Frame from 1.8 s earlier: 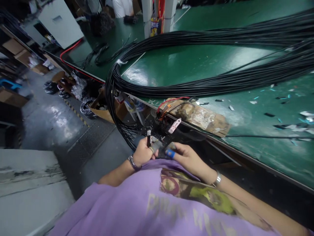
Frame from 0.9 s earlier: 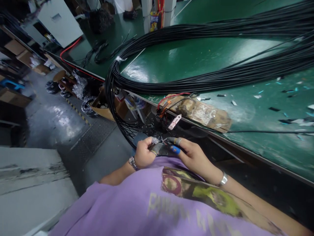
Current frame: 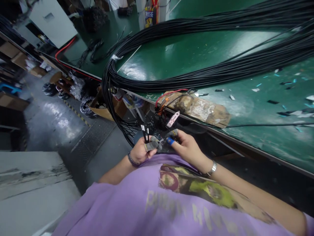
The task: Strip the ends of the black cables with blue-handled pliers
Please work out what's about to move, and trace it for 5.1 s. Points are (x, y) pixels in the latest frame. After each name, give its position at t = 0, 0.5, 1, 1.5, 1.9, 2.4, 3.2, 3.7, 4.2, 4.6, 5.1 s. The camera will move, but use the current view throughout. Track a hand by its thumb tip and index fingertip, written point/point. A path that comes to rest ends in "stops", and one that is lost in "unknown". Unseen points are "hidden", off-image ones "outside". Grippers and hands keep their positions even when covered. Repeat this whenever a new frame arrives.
bunch of black cable ends with white tips: (146, 136) (146, 135) (151, 141) (152, 141) (155, 143) (156, 149) (149, 141) (149, 143) (149, 142) (150, 145) (145, 132)
small blue-handled pliers: (170, 138) (174, 138) (172, 138) (172, 138) (170, 142) (171, 144) (161, 151) (170, 148) (170, 144) (168, 144) (179, 128)
left hand: (158, 142)/(156, 148) (157, 139)/(154, 143) (165, 143)/(159, 145) (168, 143)/(158, 146) (166, 145)/(160, 147) (170, 157)/(162, 155) (157, 151)/(154, 152) (163, 157)/(154, 155) (161, 146)/(155, 147) (161, 148)/(154, 150) (158, 134)/(153, 137)
right hand: (166, 139)/(168, 142) (167, 141)/(169, 134) (166, 141)/(169, 134) (167, 140)/(169, 137) (175, 145)/(170, 143) (168, 146)/(170, 142) (172, 153)/(157, 151) (162, 151)/(166, 153) (177, 148)/(173, 149) (178, 147)/(173, 151) (174, 126)/(177, 135)

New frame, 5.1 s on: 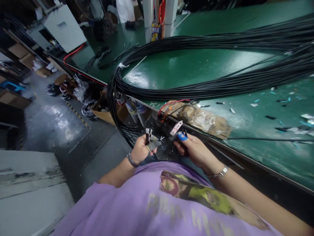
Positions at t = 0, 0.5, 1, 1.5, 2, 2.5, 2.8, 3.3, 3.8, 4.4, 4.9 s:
bunch of black cable ends with white tips: (148, 138) (153, 144) (149, 144) (151, 148) (153, 149) (149, 142) (149, 140) (154, 144) (157, 151) (154, 149) (156, 151)
small blue-handled pliers: (182, 136) (168, 155) (168, 147) (169, 148) (168, 148) (167, 149) (167, 150) (172, 153) (170, 152) (171, 152) (172, 153)
left hand: (161, 141)/(156, 144) (167, 146)/(160, 147) (162, 146)/(156, 148) (162, 149)/(158, 151) (161, 149)/(158, 150) (163, 145)/(156, 151) (161, 150)/(154, 150) (165, 155)/(158, 154) (169, 167)/(160, 163) (168, 158)/(159, 160) (165, 157)/(159, 159)
right hand: (178, 134)/(179, 143) (163, 157)/(164, 159) (168, 148)/(164, 151) (167, 149)/(163, 152) (165, 149)/(163, 152) (165, 149)/(162, 153) (165, 152)/(162, 155) (170, 152)/(167, 153) (165, 155)/(168, 156) (167, 154)/(169, 156) (176, 155)/(176, 156)

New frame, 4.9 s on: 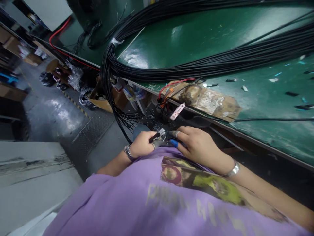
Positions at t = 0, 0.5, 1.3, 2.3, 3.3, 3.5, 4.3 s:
bunch of black cable ends with white tips: (155, 137) (160, 141) (156, 139) (158, 142) (152, 132) (152, 131) (156, 134)
small blue-handled pliers: (171, 138) (172, 142) (173, 148) (174, 140) (171, 133) (171, 133) (175, 135)
left hand: (164, 143)/(157, 144) (156, 146)/(158, 148) (173, 152)/(162, 149) (165, 148)/(161, 148) (167, 139)/(159, 143) (164, 140)/(160, 146) (171, 139)/(162, 137)
right hand: (175, 140)/(175, 141) (173, 141)/(179, 145) (172, 148)/(179, 150) (170, 144)/(168, 140) (165, 133)/(168, 136) (166, 135)/(167, 137) (173, 137)/(174, 140)

